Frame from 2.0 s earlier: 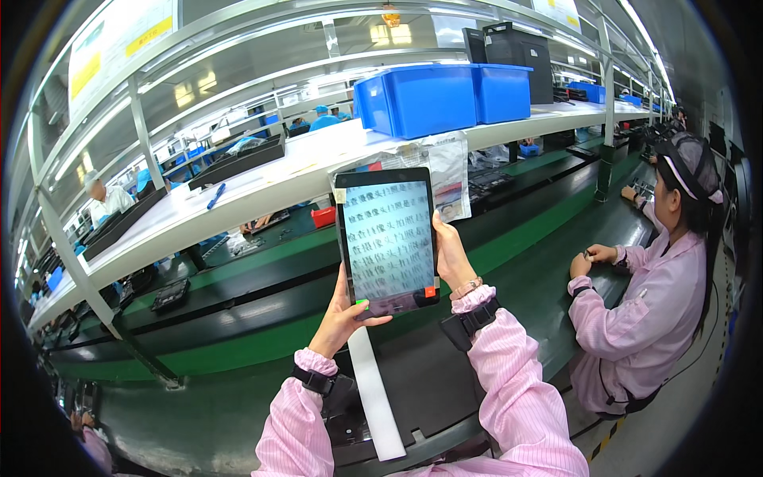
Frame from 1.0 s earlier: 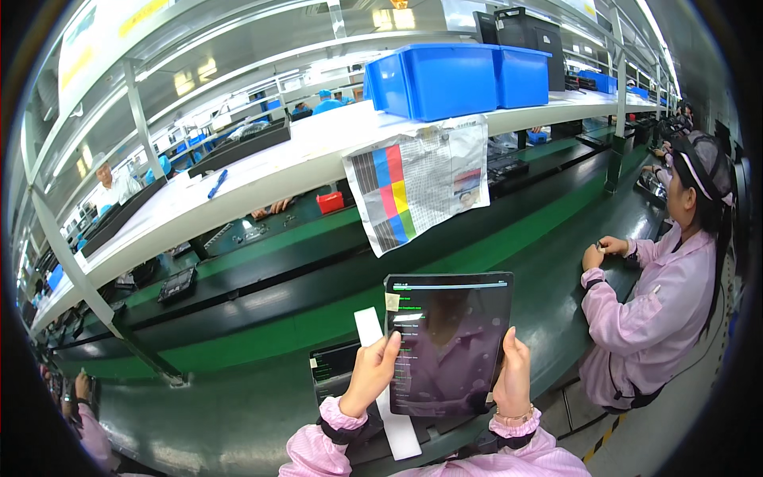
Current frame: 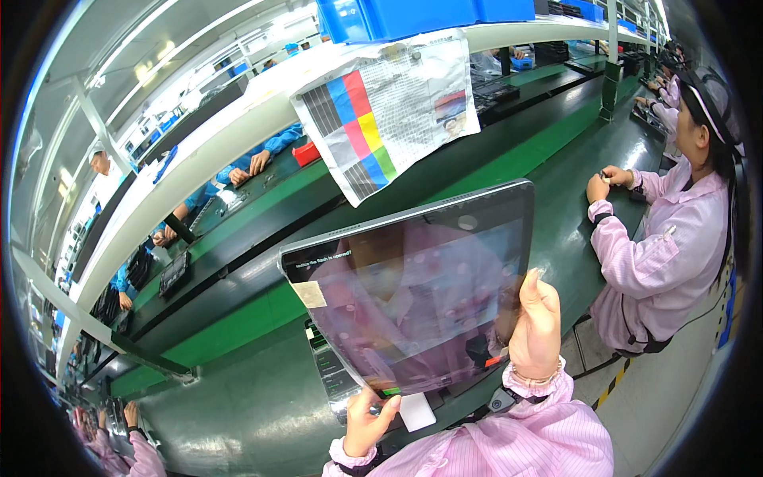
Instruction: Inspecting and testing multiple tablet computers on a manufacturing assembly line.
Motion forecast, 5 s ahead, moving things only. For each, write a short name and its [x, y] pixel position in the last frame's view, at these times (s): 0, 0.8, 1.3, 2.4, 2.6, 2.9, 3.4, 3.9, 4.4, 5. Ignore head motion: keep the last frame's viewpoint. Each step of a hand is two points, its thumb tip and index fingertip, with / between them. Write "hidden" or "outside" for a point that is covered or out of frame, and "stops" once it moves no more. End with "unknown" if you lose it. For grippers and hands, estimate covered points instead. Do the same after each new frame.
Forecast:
black tablet computer: [417, 298] [417, 298] [421, 298] [451, 321] [449, 317] [438, 320] stops
white foam strip: [416, 410] [416, 410] [416, 410] [390, 343] [384, 340] [390, 341] [488, 280] [487, 291] stops
left hand: [401, 403]/[395, 394] [405, 400]/[396, 398] [404, 402]/[393, 406] [387, 381]/[377, 366] [430, 381]/[412, 358] [422, 376]/[405, 352] [434, 390]/[427, 372] [427, 400]/[418, 395] [431, 398]/[425, 386] [412, 393]/[403, 387]
right hand: [531, 273]/[510, 302] [530, 272]/[495, 287] [537, 277]/[495, 285] [493, 278]/[475, 284] [481, 273]/[467, 284] [487, 285]/[480, 275] [501, 294]/[500, 288] [498, 296]/[505, 292] stops

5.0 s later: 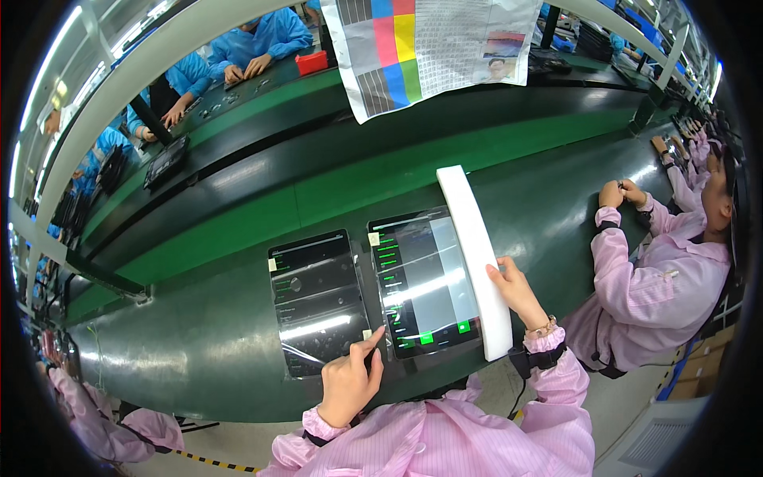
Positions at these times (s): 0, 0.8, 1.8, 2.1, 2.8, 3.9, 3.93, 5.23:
white foam strip: [478, 261] [481, 262] [518, 305] [515, 301] [336, 211] [353, 218] stops
left hand: [376, 359]/[368, 352] [383, 360]/[375, 350] [397, 397]/[396, 388] [389, 388]/[395, 375] [282, 259]/[266, 244] [364, 258]/[359, 248] stops
right hand: [489, 271]/[495, 269] [494, 270]/[495, 271] [527, 316]/[518, 320] [522, 317]/[508, 314] [349, 212]/[336, 214] [370, 224]/[353, 233] [370, 223]/[354, 232] unknown

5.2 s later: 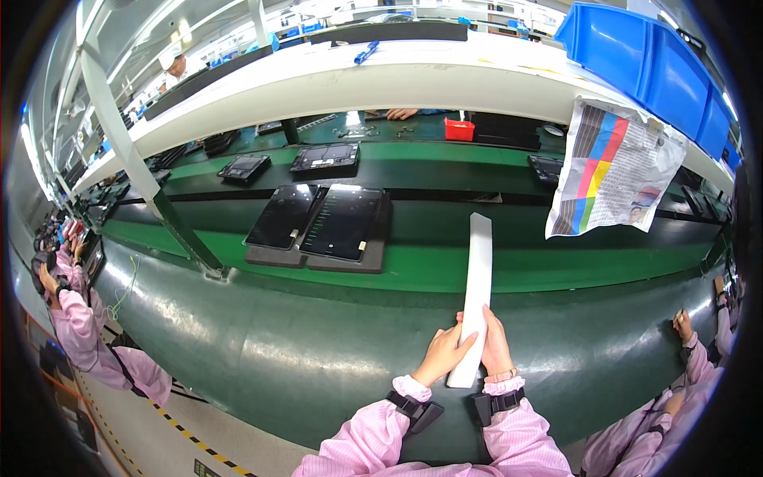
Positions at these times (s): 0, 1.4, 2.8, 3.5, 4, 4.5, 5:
left hand: [475, 338]/[471, 331] [475, 337]/[470, 333] [467, 335]/[455, 344] [466, 337]/[450, 344] [461, 330]/[449, 339] [466, 332]/[460, 335] [465, 333]/[465, 335]

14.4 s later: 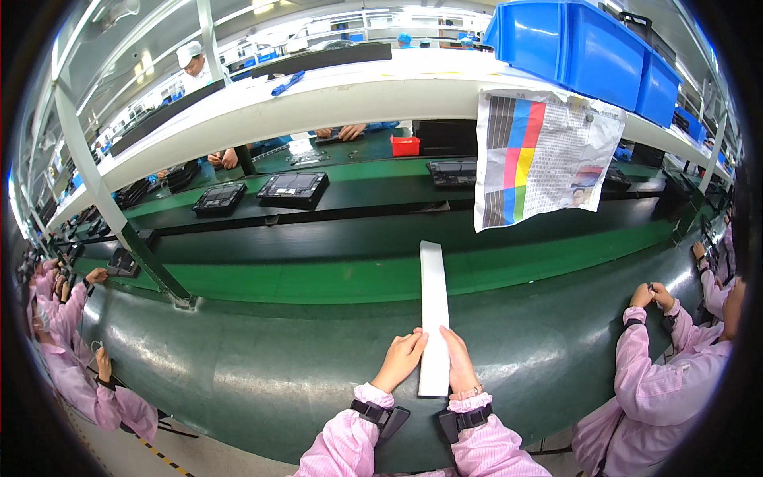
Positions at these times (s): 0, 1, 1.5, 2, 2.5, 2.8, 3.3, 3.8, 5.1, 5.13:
left hand: [424, 340]/[425, 339] [424, 341]/[426, 338] [424, 341]/[425, 338] [424, 341]/[425, 339] [424, 340]/[425, 339] [424, 341]/[425, 340] [424, 341]/[424, 339] [424, 341]/[426, 339] [435, 352]/[432, 356] [435, 352]/[432, 356]

